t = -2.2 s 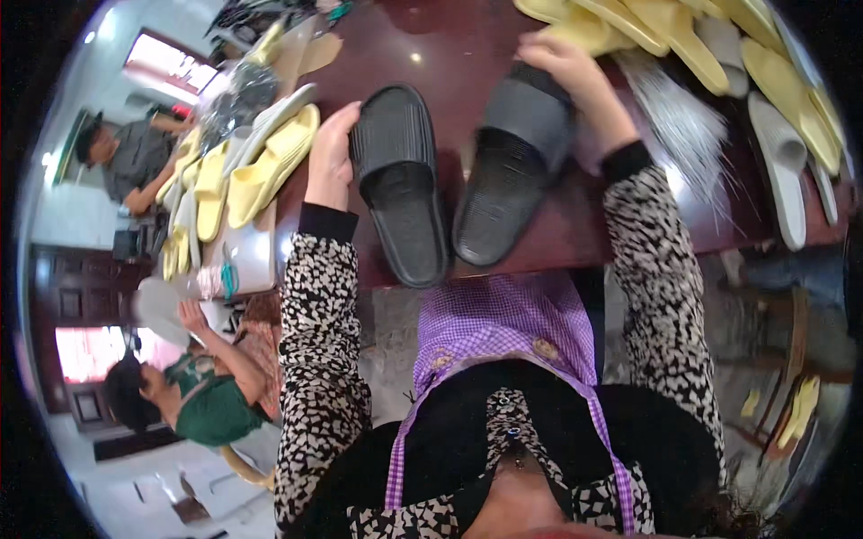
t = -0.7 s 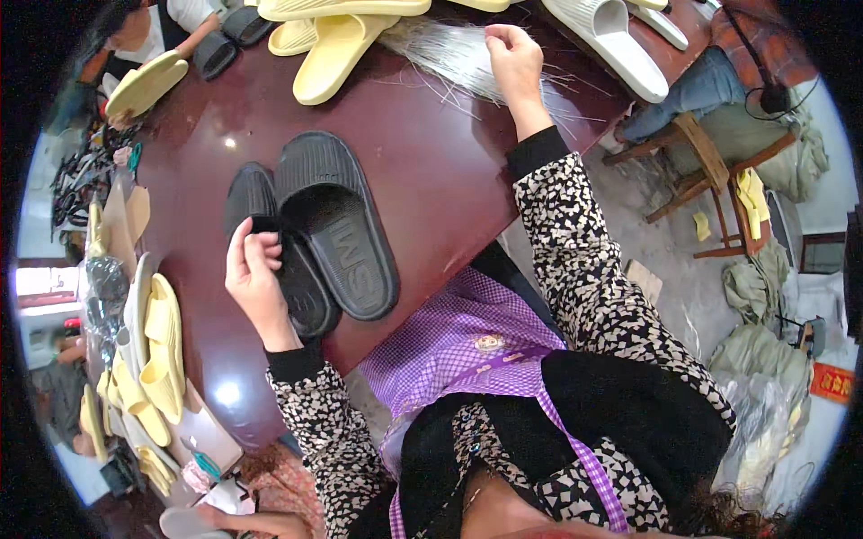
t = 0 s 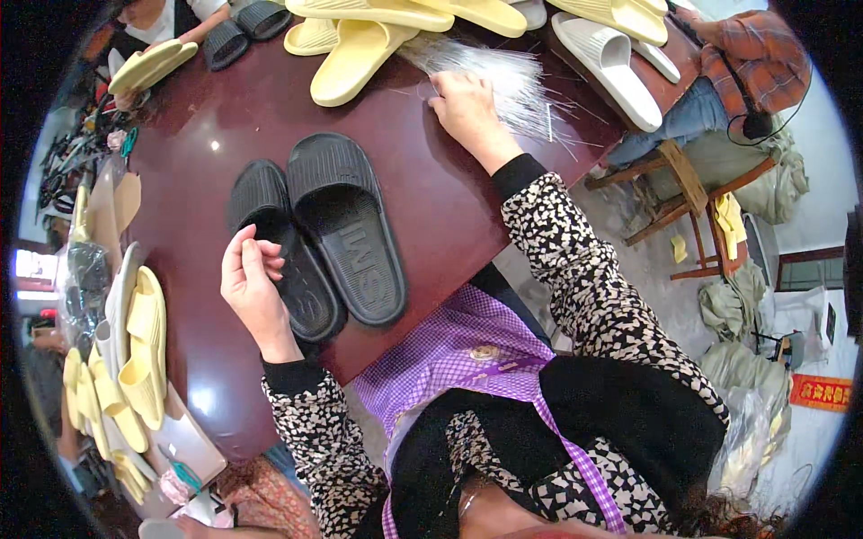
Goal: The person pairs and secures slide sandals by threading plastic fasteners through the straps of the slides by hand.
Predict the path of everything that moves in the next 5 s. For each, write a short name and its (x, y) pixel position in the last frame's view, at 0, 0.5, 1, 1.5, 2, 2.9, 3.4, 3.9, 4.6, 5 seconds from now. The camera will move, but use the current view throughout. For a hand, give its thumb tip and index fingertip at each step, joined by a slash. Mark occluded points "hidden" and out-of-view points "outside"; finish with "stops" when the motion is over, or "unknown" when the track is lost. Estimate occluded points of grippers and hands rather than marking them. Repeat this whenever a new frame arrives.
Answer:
thin clear plastic fastener: hidden hidden hidden hidden hidden (495, 40) (295, 225) (306, 229) (361, 336) (348, 331)
left hand: (246, 240)/(253, 225) (251, 235)/(257, 221) (252, 236)/(257, 223) (251, 236)/(256, 223) (251, 235)/(256, 221) (255, 230)/(257, 215) (269, 228)/(260, 215) (306, 233)/(302, 227) (333, 342)/(329, 342) (327, 341)/(322, 342)
right hand: (434, 96)/(434, 82) (446, 90)/(443, 78) (435, 85)/(436, 76) (415, 79)/(403, 72) (373, 123)/(363, 121) (535, 41)/(541, 16) (338, 224)/(322, 215) (409, 176)/(387, 167) (375, 261)/(367, 256) (374, 252)/(353, 247)

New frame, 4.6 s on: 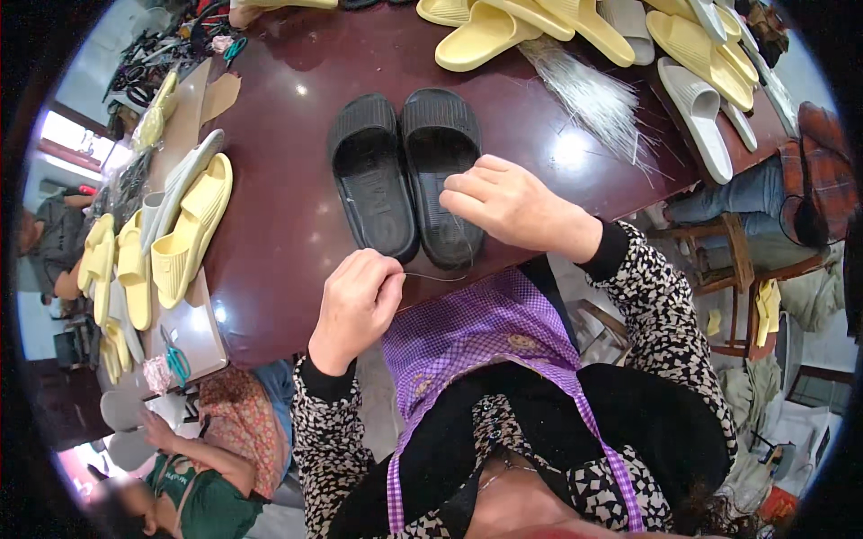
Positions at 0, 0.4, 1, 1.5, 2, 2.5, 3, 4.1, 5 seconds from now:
black slide sandal: (372, 175) (372, 175) (372, 175) (372, 175) (372, 175) (372, 175) (372, 175) (363, 237) (373, 233)
black slide sandal: (440, 172) (440, 172) (440, 172) (440, 172) (440, 172) (440, 172) (440, 172) (467, 206) (468, 219)
thin clear plastic fastener: (429, 278) (418, 268) (404, 245) (422, 179) (424, 163) (420, 162) (424, 160) (367, 132) (378, 139)
left hand: (397, 276)/(394, 273) (389, 274)/(385, 273) (398, 254)/(387, 256) (420, 191)/(407, 196) (401, 171)/(396, 168) (393, 162)/(390, 158) (396, 157)/(397, 151) (370, 140)/(373, 134) (363, 148)/(366, 145)
right hand: (468, 212)/(464, 204) (473, 201)/(458, 188) (458, 168)/(454, 162) (486, 104)/(482, 98) (450, 81)/(453, 75) (378, 89)/(379, 90) (366, 96)/(367, 101) (369, 126)/(367, 126) (395, 136)/(390, 130)

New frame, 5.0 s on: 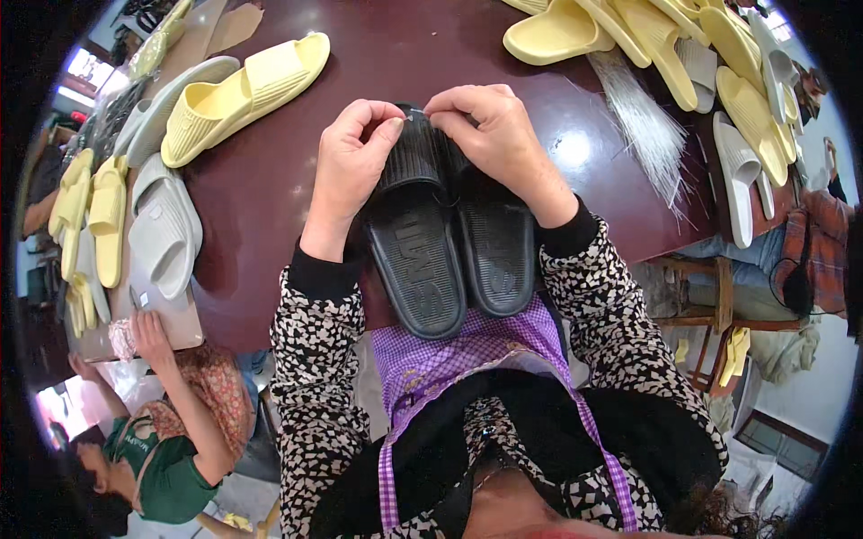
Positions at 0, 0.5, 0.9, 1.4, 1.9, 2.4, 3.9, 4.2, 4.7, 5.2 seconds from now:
black slide sandal: (495, 220) (492, 220) (493, 222) (493, 223) (492, 222) (493, 221) (479, 201) stops
thin clear plastic fastener: (415, 115) (416, 124) (414, 130) (412, 134) (412, 127) (411, 119) hidden hidden hidden hidden
left hand: (396, 121)/(399, 118) (399, 126)/(402, 125) (402, 129)/(406, 127) (404, 128)/(407, 127) (405, 127)/(410, 125) (398, 119)/(405, 116) (515, 506)/(598, 90) unknown
right hand: (436, 116)/(432, 109) (439, 119)/(432, 115) (436, 121)/(429, 119) (429, 131)/(426, 128) (427, 126)/(423, 120) (431, 117)/(427, 110) outside/(665, 536) (691, 529)/(687, 510) (689, 529)/(689, 510) outside/(672, 518)

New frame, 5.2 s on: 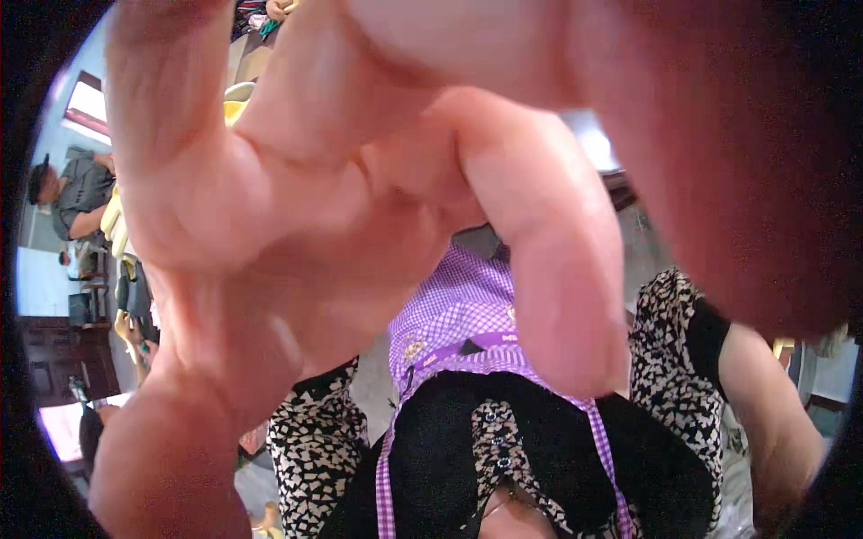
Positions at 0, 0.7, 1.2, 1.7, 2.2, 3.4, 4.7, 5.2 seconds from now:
black slide sandal: (371, 176) (371, 176) (371, 176) (371, 176) (371, 176) (371, 176) (510, 80) hidden
black slide sandal: (435, 152) (435, 152) (435, 152) (435, 152) (435, 152) (435, 152) (539, 9) hidden
right hand: (695, 516)/(690, 472) (534, 259)/(542, 260) (541, 250)/(541, 249) (570, 275)/(571, 277) (581, 299)/(583, 298) (586, 300)/(588, 308) (519, 67)/(529, 61) unknown

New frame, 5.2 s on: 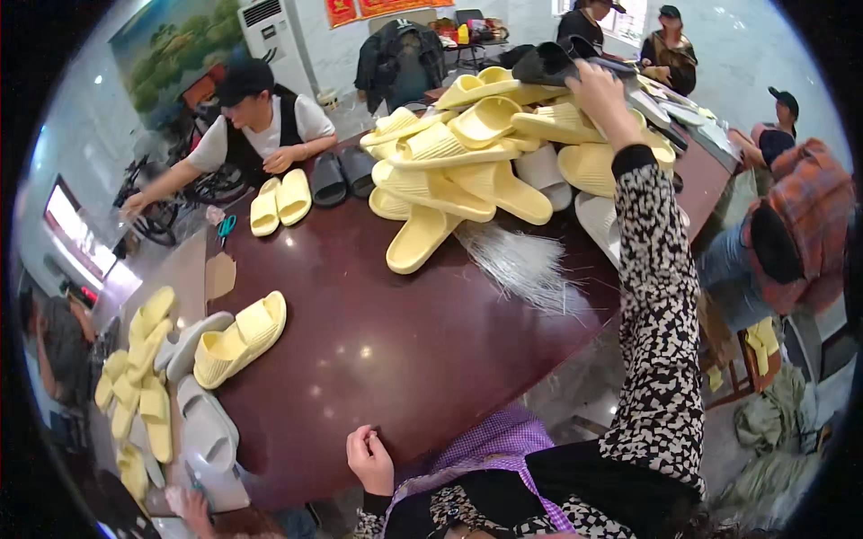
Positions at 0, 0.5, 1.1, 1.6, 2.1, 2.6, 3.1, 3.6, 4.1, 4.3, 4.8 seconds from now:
black slide sandal: (546, 65) (504, 79) (504, 79) (504, 79) hidden hidden hidden hidden hidden hidden hidden
black slide sandal: (583, 54) (531, 50) (531, 50) (531, 50) hidden hidden hidden hidden hidden hidden hidden
yellow slide sandal: (225, 353) (225, 353) (225, 353) (230, 349) (306, 341) (314, 352) (337, 377) stops
yellow slide sandal: (260, 322) (260, 322) (260, 322) (266, 314) (367, 315) (389, 301) (395, 340) (386, 354) stops
left hand: (371, 436)/(369, 430) (383, 432)/(380, 427) (273, 381)/(259, 370) (244, 355)/(243, 355) (326, 361)/(324, 361) (318, 384)/(318, 382) (318, 404)/(321, 396) (365, 397)/(367, 381) (365, 386)/(368, 374) stops
right hand: (570, 80)/(577, 61) (550, 115)/(545, 96) (379, 356)/(369, 350) (388, 341)/(378, 336) (399, 299)/(396, 305) (431, 272)/(428, 274) (394, 278)/(392, 268) (466, 320)/(465, 315) (565, 258)/(564, 248) (559, 242)/(553, 228) (567, 261)/(569, 260)

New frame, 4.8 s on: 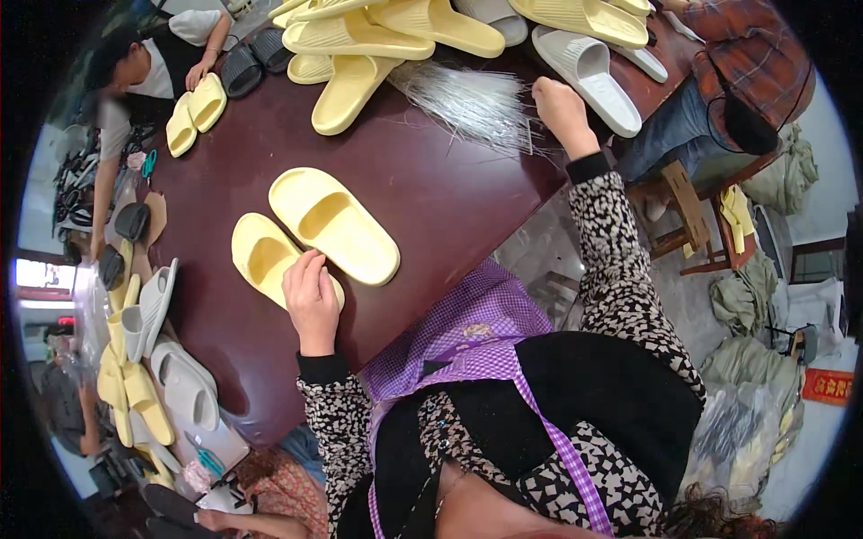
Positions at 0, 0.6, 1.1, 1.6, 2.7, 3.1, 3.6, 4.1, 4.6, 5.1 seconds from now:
thin clear plastic fastener: (530, 115) (519, 191) (470, 282) (435, 261) (341, 275) (326, 252) (322, 242) (315, 239) (338, 243) (289, 206)
left hand: (319, 271)/(319, 257) (319, 271)/(318, 257) (451, 282)/(454, 261) (370, 310)/(361, 305) (357, 295)/(354, 308) (336, 263)/(333, 273) (311, 254)/(305, 260) (303, 256)/(301, 253) (326, 262)/(324, 260) (289, 255)/(276, 238)
right hand: (536, 90)/(538, 90) (547, 209)/(545, 210) (507, 282)/(505, 282) (519, 211)/(513, 208) (357, 178)/(352, 176) (336, 167)/(331, 164) (276, 182)/(279, 175) (251, 198)/(246, 195) (282, 201)/(282, 201) (281, 192)/(279, 193)

